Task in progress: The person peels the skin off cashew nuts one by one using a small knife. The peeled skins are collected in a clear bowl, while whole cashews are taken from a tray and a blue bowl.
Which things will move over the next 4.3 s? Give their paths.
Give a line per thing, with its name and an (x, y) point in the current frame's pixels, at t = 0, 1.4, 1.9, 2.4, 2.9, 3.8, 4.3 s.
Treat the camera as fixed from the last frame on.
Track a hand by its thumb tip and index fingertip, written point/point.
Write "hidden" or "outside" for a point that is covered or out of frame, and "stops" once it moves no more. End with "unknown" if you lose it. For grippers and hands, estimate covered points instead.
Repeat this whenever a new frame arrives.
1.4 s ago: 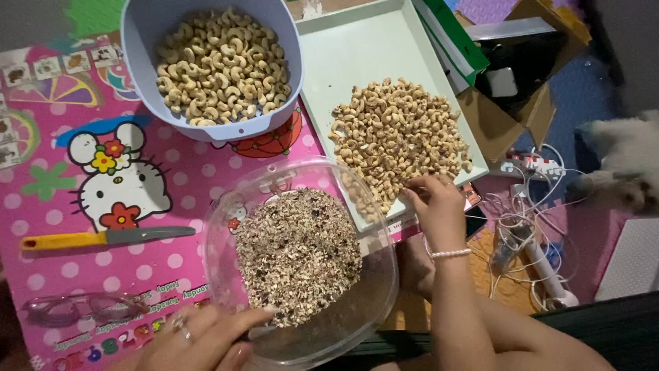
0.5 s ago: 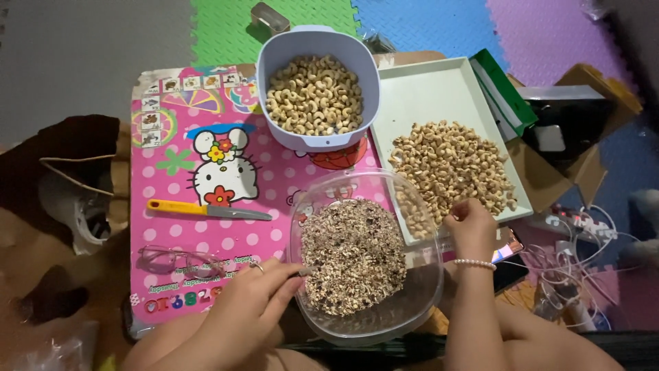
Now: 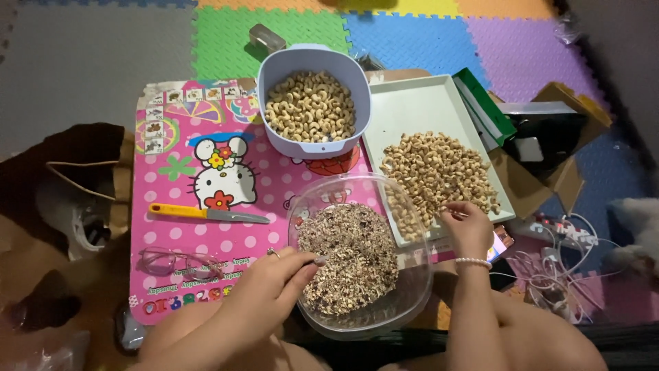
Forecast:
small black-handled peeling knife: (314, 262) (342, 221) (364, 250) (360, 252) (362, 253) (353, 237) (346, 233)
left hand: (314, 267)/(324, 261) (360, 232)/(358, 240) (359, 254)/(358, 247) (356, 255)/(355, 241) (359, 260)/(357, 252) (351, 243)/(350, 228) (344, 239)/(349, 226)
right hand: (443, 216)/(443, 209) (377, 250)/(369, 234) (385, 250)/(373, 234) (374, 255)/(366, 236) (378, 248)/(367, 238) (383, 244)/(363, 229) (395, 233)/(382, 256)

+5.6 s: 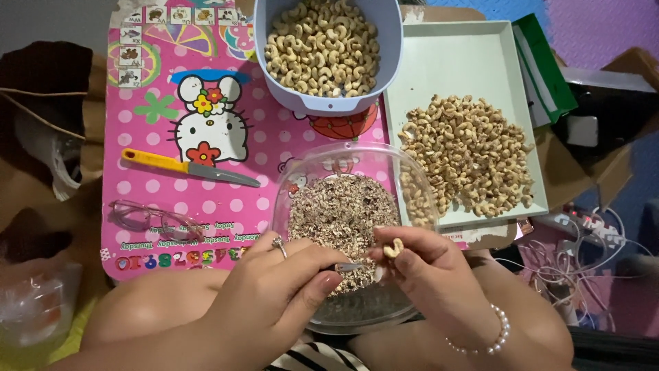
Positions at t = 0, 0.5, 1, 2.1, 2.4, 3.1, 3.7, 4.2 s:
small black-handled peeling knife: (339, 267) (349, 270) (347, 282) (341, 271) (342, 278) (341, 274) (337, 263) (342, 262)
cashew nut: (393, 248) (379, 272) (378, 275) (375, 273) (372, 277) (371, 273) (362, 191) (355, 122)
left hand: (330, 275)/(346, 263) (344, 278)/(341, 267) (340, 285)/(332, 274) (336, 276)/(328, 264) (337, 281)/(326, 275) (340, 278)/(329, 266) (334, 273)/(334, 255) (335, 273)/(341, 261)
right hand: (396, 256)/(377, 233) (382, 278)/(376, 258) (380, 284)/(379, 266) (371, 285)/(374, 267) (375, 286)/(375, 269) (368, 285)/(372, 264) (386, 277)/(348, 256) (403, 141)/(413, 102)

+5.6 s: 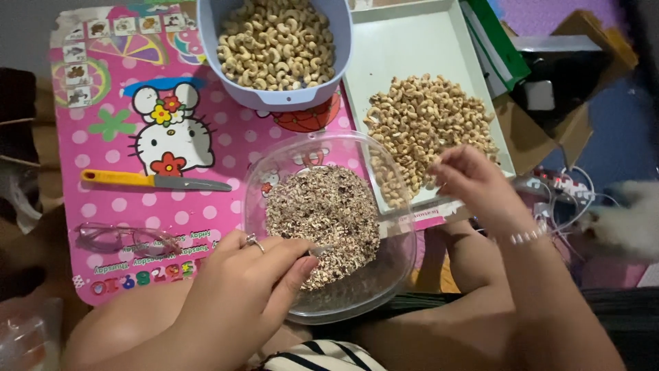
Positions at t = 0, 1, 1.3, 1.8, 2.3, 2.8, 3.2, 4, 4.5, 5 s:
small black-handled peeling knife: (313, 251) (314, 276) (310, 267) (315, 275) (320, 289) (322, 285) (321, 278) (295, 264) (294, 277) (293, 277)
cashew nut: (433, 168) (366, 255) (345, 242) (355, 271) (353, 279) (355, 281) (352, 272) (350, 248) (329, 274) (325, 269)
left hand: (310, 265)/(313, 251) (306, 284)/(313, 270) (304, 277)/(307, 265) (308, 283)/(306, 270) (317, 292)/(310, 279) (315, 291)/(312, 282) (313, 284)/(312, 274) (289, 275)/(292, 249) (287, 289)/(285, 267) (283, 286)/(283, 269)
right hand: (437, 169)/(436, 169) (371, 247)/(367, 244) (353, 242)/(353, 236) (348, 294)/(347, 256) (341, 308)/(344, 263) (342, 302)/(346, 263) (342, 293)/(345, 257) (346, 267)/(351, 231) (331, 291)/(341, 275) (326, 286)/(338, 276)

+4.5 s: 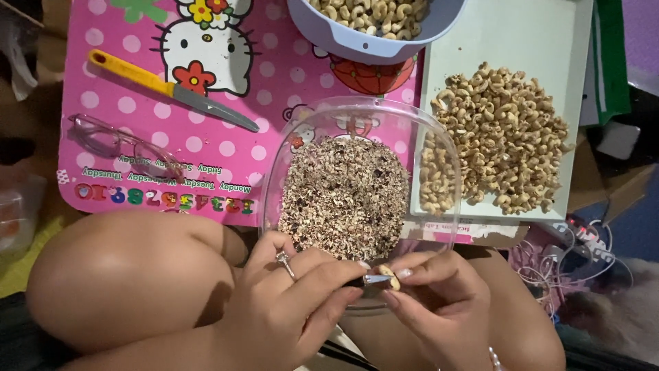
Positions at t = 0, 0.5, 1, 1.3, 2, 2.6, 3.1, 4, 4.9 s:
small black-handled peeling knife: (368, 279) (360, 275) (357, 275) (352, 271) (359, 274) (353, 272) (351, 272) (354, 270) (356, 274)
cashew nut: (389, 277) (383, 269) (382, 270) (378, 275) (384, 270) (377, 279) (379, 286) (382, 281) (387, 276)
left hand: (356, 289)/(360, 263) (346, 281)/(350, 261) (343, 279)/(350, 261) (337, 271)/(346, 255) (341, 285)/(351, 264) (335, 275)/(343, 254) (337, 272)/(343, 255) (335, 273)/(346, 258) (344, 276)/(347, 264)
right hand: (385, 296)/(405, 285) (378, 287)/(397, 282) (377, 292)/(394, 284) (369, 295)/(388, 285) (384, 294)/(403, 285) (375, 298)/(387, 290) (375, 308)/(395, 306) (382, 305)/(409, 306) (383, 299)/(408, 288)

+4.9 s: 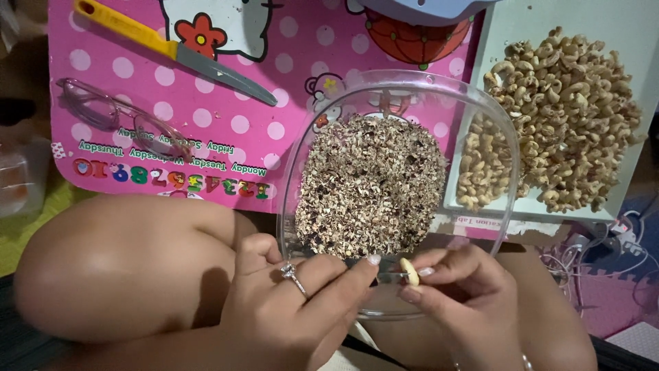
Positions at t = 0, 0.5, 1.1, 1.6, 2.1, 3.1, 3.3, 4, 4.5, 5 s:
small black-handled peeling knife: (380, 277) (383, 279) (377, 274) (380, 277) (382, 282) (388, 298) (389, 297) (385, 287) (385, 279) (384, 292)
cashew nut: (410, 271) (404, 268) (401, 268) (399, 267) (408, 278) (413, 293) (415, 294) (409, 291) (410, 283) (407, 293)
left hand: (365, 278)/(370, 264) (361, 278)/(375, 262) (351, 278)/(368, 259) (359, 280)/(371, 262) (367, 282)/(374, 265) (373, 296)/(383, 281) (373, 296)/(382, 283) (373, 284)/(377, 275) (359, 279)/(377, 264) (368, 284)/(374, 277)
right hand: (404, 295)/(434, 287) (402, 288)/(423, 278) (402, 283)/(421, 278) (398, 289)/(414, 276) (395, 298)/(405, 261) (401, 303)/(410, 276) (404, 301)/(411, 274) (392, 306)/(409, 267) (399, 298)/(408, 263) (393, 304)/(402, 268)

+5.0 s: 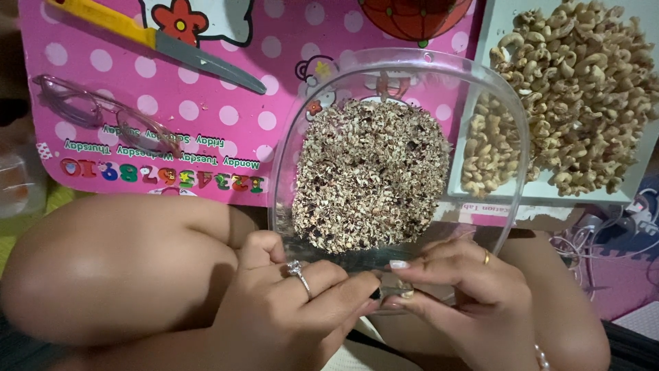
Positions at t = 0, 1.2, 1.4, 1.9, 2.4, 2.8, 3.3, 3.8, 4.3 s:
small black-handled peeling knife: (381, 293) (379, 282) (382, 277) (381, 280) (381, 276) (380, 274) (379, 267) stops
cashew nut: (406, 292) (399, 281) (401, 277) (403, 273) (403, 277) (402, 273) (401, 268) (399, 270) (408, 267)
left hand: (364, 285)/(370, 278) (381, 284)/(371, 263) (368, 274)/(373, 258) (374, 286)/(369, 265) (374, 272)/(374, 258) (383, 278)/(372, 256) (373, 273)/(369, 252) (380, 272)/(373, 252) (373, 272)/(371, 254)
right hand: (391, 303)/(401, 266) (383, 290)/(395, 263) (383, 288)/(399, 260) (389, 285)/(402, 254) (382, 294)/(401, 261) (388, 293)/(403, 263) (381, 289)/(404, 259) (380, 292)/(400, 264) (397, 283)/(410, 253)

